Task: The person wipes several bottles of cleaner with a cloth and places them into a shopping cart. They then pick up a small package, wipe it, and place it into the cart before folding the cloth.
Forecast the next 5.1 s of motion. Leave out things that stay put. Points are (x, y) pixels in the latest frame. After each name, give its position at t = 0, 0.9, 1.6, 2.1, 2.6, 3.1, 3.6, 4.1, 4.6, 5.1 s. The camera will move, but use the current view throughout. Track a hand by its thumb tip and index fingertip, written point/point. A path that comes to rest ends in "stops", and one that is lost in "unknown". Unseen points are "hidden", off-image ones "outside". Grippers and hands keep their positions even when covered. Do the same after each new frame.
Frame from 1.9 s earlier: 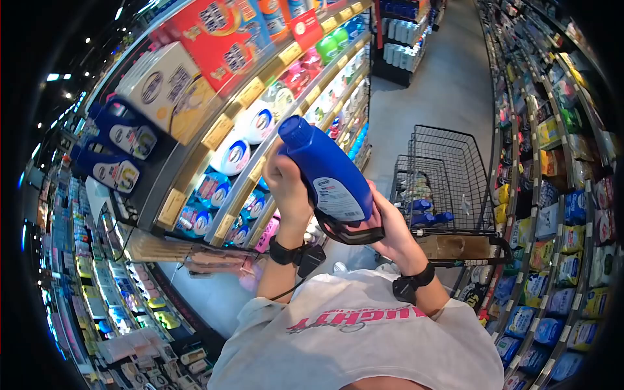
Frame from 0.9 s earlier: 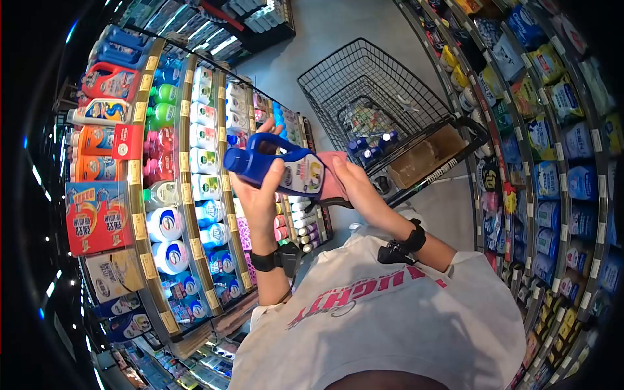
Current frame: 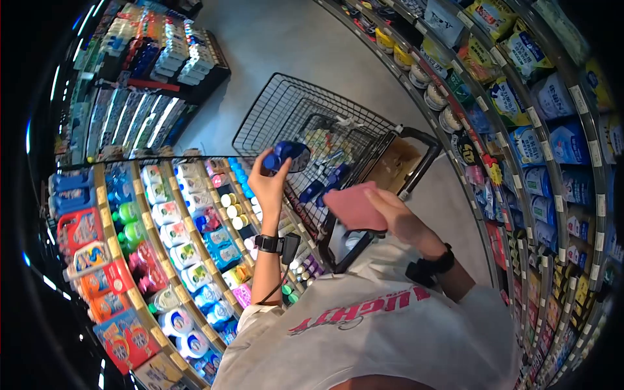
blue cleaner bottle: (288, 156) (286, 197) hidden hidden hidden hidden hidden hidden hidden hidden
blue cleaner bottle: outside outside outside outside outside (185, 368) (174, 352) (177, 344) (197, 339) (190, 343)
pink cloth with dark backing: (355, 207) (322, 192) (245, 338) (239, 335) (185, 364) (185, 367) (180, 368) (191, 343) (181, 358) (189, 359)
left hand: (288, 159)/(275, 151) (270, 211)/(268, 209) outside outside outside (167, 381)/(162, 374) (173, 367)/(162, 366) (160, 363)/(151, 353) (176, 360)/(162, 342) (161, 361)/(157, 347)
right hand: (369, 192)/(352, 198) (332, 171)/(319, 178) (229, 330)/(235, 331) (226, 327)/(233, 328) (183, 367)/(181, 357) (207, 373)/(181, 373) (187, 374)/(180, 368) (209, 350)/(187, 342) (167, 358)/(163, 344) (200, 367)/(174, 349)

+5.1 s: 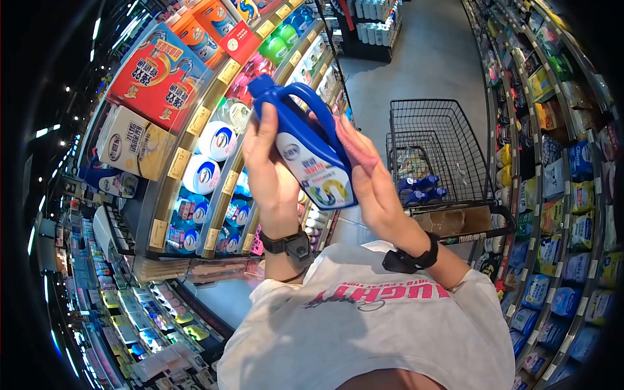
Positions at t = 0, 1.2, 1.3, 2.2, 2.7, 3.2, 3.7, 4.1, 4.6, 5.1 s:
blue cleaner bottle: (306, 148) (336, 131) (336, 129) (320, 124) (319, 124) (334, 128) (337, 126) (345, 141) (341, 137) (340, 152)
pink cloth with dark backing: (356, 146) (372, 134) (378, 133) (352, 116) (380, 137) (363, 116) (373, 136) (365, 185) (386, 152) (369, 152)
left hand: (262, 109)/(273, 98) (342, 121)/(339, 107) (329, 119)/(329, 105) (346, 130)/(324, 119) (273, 104)/(287, 112) (328, 120)/(335, 119) (330, 114)/(336, 123) (325, 118)/(328, 129) (351, 118)/(302, 97) (342, 137)/(328, 105)
right hand: (352, 168)/(346, 119) (378, 130)/(351, 132) (381, 134)/(354, 124) (347, 145)/(357, 92) (384, 145)/(374, 115) (354, 145)/(358, 104) (368, 157)/(362, 128) (380, 144)/(361, 139) (388, 151)/(369, 142) (369, 153)/(349, 142)

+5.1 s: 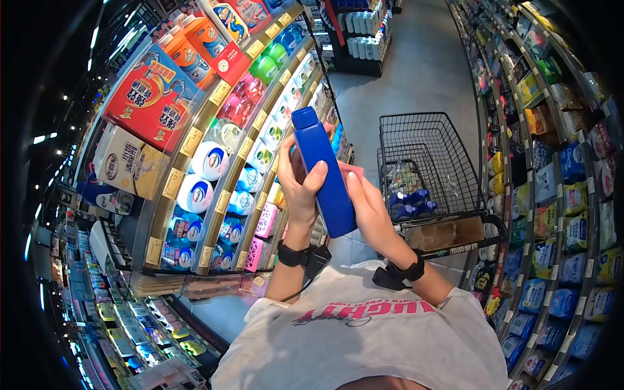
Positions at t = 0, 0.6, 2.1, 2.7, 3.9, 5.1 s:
blue cleaner bottle: (325, 174) (352, 170) (249, 194) (220, 197) (414, 173) hidden
pink cloth with dark backing: (352, 174) hidden (275, 205) (228, 209) (458, 204) (314, 223)
left hand: (324, 161)/(312, 129) (366, 214)/(334, 158) (243, 229)/(270, 189) (234, 232)/(213, 205) (409, 178)/(410, 169) (114, 259)/(96, 250)
right hand: (352, 175)/(333, 164) (368, 176)/(344, 176) (278, 247)/(266, 207) (232, 232)/(221, 207) (469, 208)/(458, 206) (323, 200)/(315, 208)

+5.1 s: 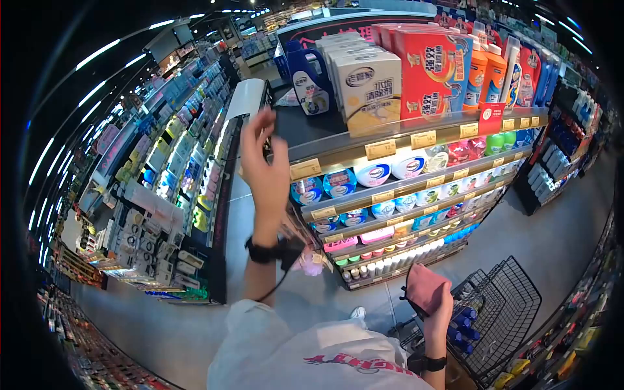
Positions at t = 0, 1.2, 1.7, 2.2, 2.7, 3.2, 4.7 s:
blue cleaner bottle: (309, 81) (262, 75) (430, 254) (468, 275) (497, 296) (507, 290) (497, 293)
pink cloth with dark backing: (425, 289) (414, 277) (469, 261) (490, 299) (501, 320) (496, 303) (528, 298)
left hand: (276, 139)/(267, 110) (270, 78)/(246, 70) (427, 269)/(433, 243) (465, 256)/(476, 244) (510, 314)/(511, 272) (511, 308)/(520, 261) (505, 286)/(498, 280)
right hand: (450, 284)/(436, 280) (439, 277)/(424, 266) (431, 290)/(458, 248) (486, 314)/(493, 283) (502, 322)/(504, 303) (502, 303)/(492, 286) (512, 310)/(535, 291)

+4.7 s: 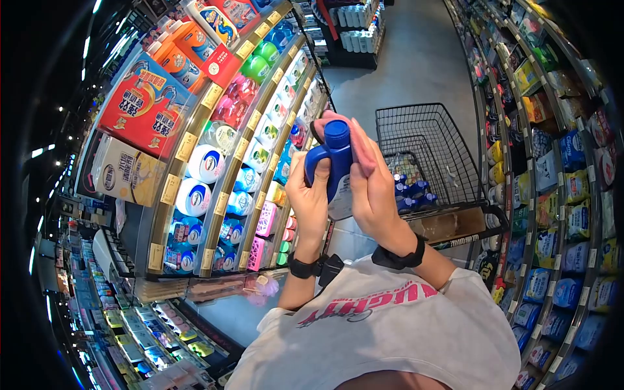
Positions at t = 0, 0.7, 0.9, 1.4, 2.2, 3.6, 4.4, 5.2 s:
blue cleaner bottle: (333, 168) (321, 152) (338, 174) (360, 184) (350, 178) (340, 200) (309, 208) (384, 166)
pink cloth with dark backing: (353, 139) (345, 173) (371, 175) (378, 153) (396, 155) (394, 182) (367, 194) (413, 166)
left hand: (324, 158)/(324, 158) (309, 146)/(318, 145) (315, 149)/(324, 149) (357, 183)/(342, 171) (355, 180)/(341, 164) (347, 206)/(337, 182) (289, 199)/(285, 191) (403, 164)/(369, 136)
right hand: (351, 166)/(351, 126) (340, 208)/(331, 178) (370, 178)/(357, 159) (417, 149)/(372, 133) (416, 177)/(395, 154) (421, 181)/(386, 176) (381, 195)/(364, 173) (426, 170)/(405, 164)

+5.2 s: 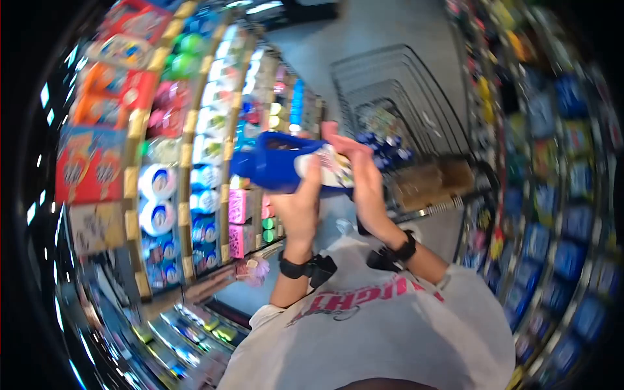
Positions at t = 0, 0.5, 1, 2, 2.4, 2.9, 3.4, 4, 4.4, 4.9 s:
blue cleaner bottle: (294, 167) (292, 196) (222, 249) (209, 253) (258, 202) (332, 124) (255, 182) (209, 247) (206, 231) (255, 185)
pink cloth with dark backing: (346, 148) (267, 183) (213, 236) (216, 243) (317, 188) (373, 125) (326, 188) (214, 235) (234, 217) (310, 142)
left hand: (317, 160)/(272, 131) (320, 196)/(292, 161) (229, 255)/(214, 216) (183, 246)/(187, 232) (230, 203)/(224, 173) (348, 135)/(314, 112) (234, 185)/(228, 160) (187, 248)/(191, 219) (177, 224)/(182, 208) (256, 194)/(228, 157)
right hand: (362, 152)/(337, 146) (289, 203)/(267, 182) (223, 245)/(206, 224) (218, 254)/(211, 236) (329, 181)/(305, 182) (360, 145)/(353, 123) (350, 177)/(326, 156) (212, 221)/(210, 220) (236, 221)/(232, 214) (325, 142)/(293, 142)

